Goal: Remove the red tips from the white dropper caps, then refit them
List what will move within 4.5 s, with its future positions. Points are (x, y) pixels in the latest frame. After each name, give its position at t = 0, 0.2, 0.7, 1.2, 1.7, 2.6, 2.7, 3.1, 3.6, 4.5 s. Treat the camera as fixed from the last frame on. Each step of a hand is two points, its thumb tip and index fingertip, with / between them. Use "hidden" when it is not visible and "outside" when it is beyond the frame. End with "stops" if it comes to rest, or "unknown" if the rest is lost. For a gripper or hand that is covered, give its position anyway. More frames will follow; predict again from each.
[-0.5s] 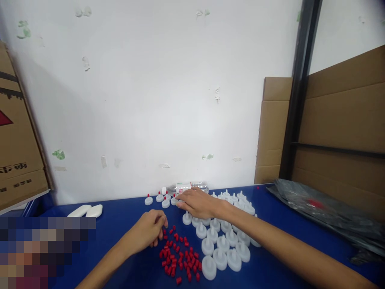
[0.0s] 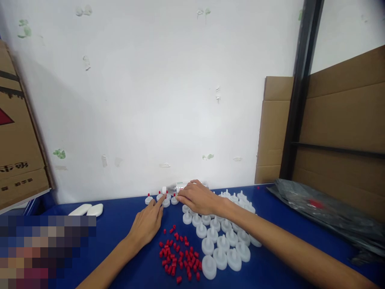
white dropper cap: (166, 203) (165, 211) (176, 206) (177, 194) (188, 194) hidden hidden hidden hidden hidden
white dropper cap: (174, 201) (174, 201) (174, 201) (174, 201) (174, 201) (174, 201) (173, 202) (172, 204) (171, 209) (186, 201)
small red tip: (174, 195) (174, 195) (174, 195) (174, 195) (174, 195) hidden hidden hidden (164, 206) hidden
left hand: (162, 206)/(166, 196) (165, 206)/(166, 205) (174, 204)/(170, 209) (167, 194)/(161, 212) (160, 207)/(162, 212) (167, 213)/(167, 223) (165, 210)/(165, 221) (158, 204)/(161, 209) (172, 204)/(170, 217) (157, 193)/(156, 203)
right hand: (177, 198)/(183, 203) (177, 200)/(179, 202) (171, 216)/(173, 208) (175, 203)/(174, 202) (185, 194)/(186, 191) (174, 201)/(172, 202) (175, 200)/(169, 202) (165, 210)/(174, 216) (177, 212)/(170, 215) (192, 194)/(181, 194)

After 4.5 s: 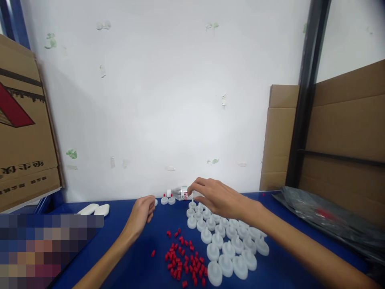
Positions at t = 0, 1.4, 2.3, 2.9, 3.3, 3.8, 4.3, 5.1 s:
white dropper cap: (155, 202) (155, 202) (183, 215) (191, 219) (200, 231) (198, 232) hidden hidden
white dropper cap: (164, 201) (164, 201) (164, 201) (164, 201) (164, 201) (164, 201) (165, 200) (179, 199)
small red tip: (155, 196) (155, 196) (176, 213) (158, 214) (159, 218) hidden hidden hidden
small red tip: (164, 195) (164, 195) (164, 195) (164, 195) (164, 195) (164, 195) (165, 194) (172, 201)
left hand: (163, 195)/(161, 205) (163, 205)/(163, 213) (182, 213)/(177, 222) (165, 211)/(160, 219) (158, 220)/(162, 222) (164, 218)/(164, 225) (166, 200)/(163, 195) (179, 200)/(172, 202)
right hand: (199, 198)/(188, 197) (191, 239)/(191, 234) (179, 223)/(178, 216) (187, 227)/(188, 221) (201, 244)/(202, 243) (202, 243)/(201, 243) (200, 219)/(199, 220) (186, 221)/(184, 193)

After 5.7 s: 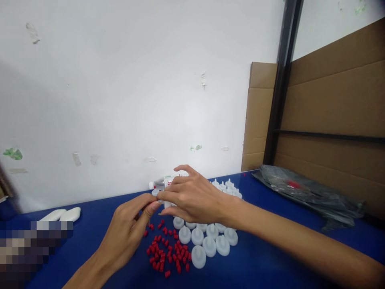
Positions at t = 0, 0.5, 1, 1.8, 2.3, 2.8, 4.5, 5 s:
white dropper cap: (167, 202) (233, 256) (222, 265) (210, 268) stops
white dropper cap: (155, 193) (155, 193) (155, 193) (157, 192) (167, 196) (182, 203) (225, 266) (225, 266)
small red tip: (155, 187) (155, 187) (155, 187) (155, 187) (164, 190) (179, 195) hidden hidden
left hand: (157, 202)/(157, 215) (147, 204)/(145, 211) (150, 211)/(154, 207) (157, 192)/(154, 186) (156, 189)/(152, 184) (177, 193)/(179, 199) (152, 214)/(155, 219) (143, 204)/(148, 214)
right hand: (161, 212)/(162, 200) (229, 265)/(231, 265) (225, 274)/(232, 281) (233, 283)/outside unknown

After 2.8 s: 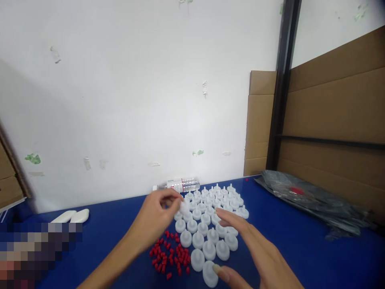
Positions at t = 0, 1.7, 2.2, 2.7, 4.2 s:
white dropper cap: (183, 207) (225, 271) stops
left hand: (179, 197)/(181, 203) (156, 217)/(158, 223) (147, 207)/(152, 217) (157, 212)/(164, 224) (142, 215)/(139, 203)
right hand: (218, 262)/(216, 213) (239, 245)/(254, 276) (235, 179)/(240, 179) (239, 190)/(241, 186) (237, 193)/(238, 189)

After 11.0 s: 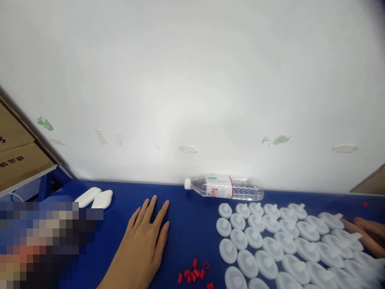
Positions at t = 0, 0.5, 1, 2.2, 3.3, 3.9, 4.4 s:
small red tip: hidden hidden outside hidden hidden (181, 277) hidden
left hand: (164, 224)/(169, 203) (165, 227)/(169, 202) (165, 222)/(168, 212) outside outside outside/(171, 284) unknown

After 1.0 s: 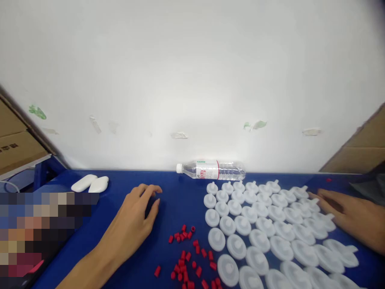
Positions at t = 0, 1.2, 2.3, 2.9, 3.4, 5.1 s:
white dropper cap: hidden outside outside (289, 288) outside outside
small red tip: (158, 271) hidden hidden (170, 238) hidden outside
left hand: (157, 199)/(161, 192) (164, 283)/(160, 265) outside/(155, 270) (178, 253)/(162, 242) outside unknown
right hand: (314, 199)/(310, 196) (303, 197)/(303, 189) outside outside unknown

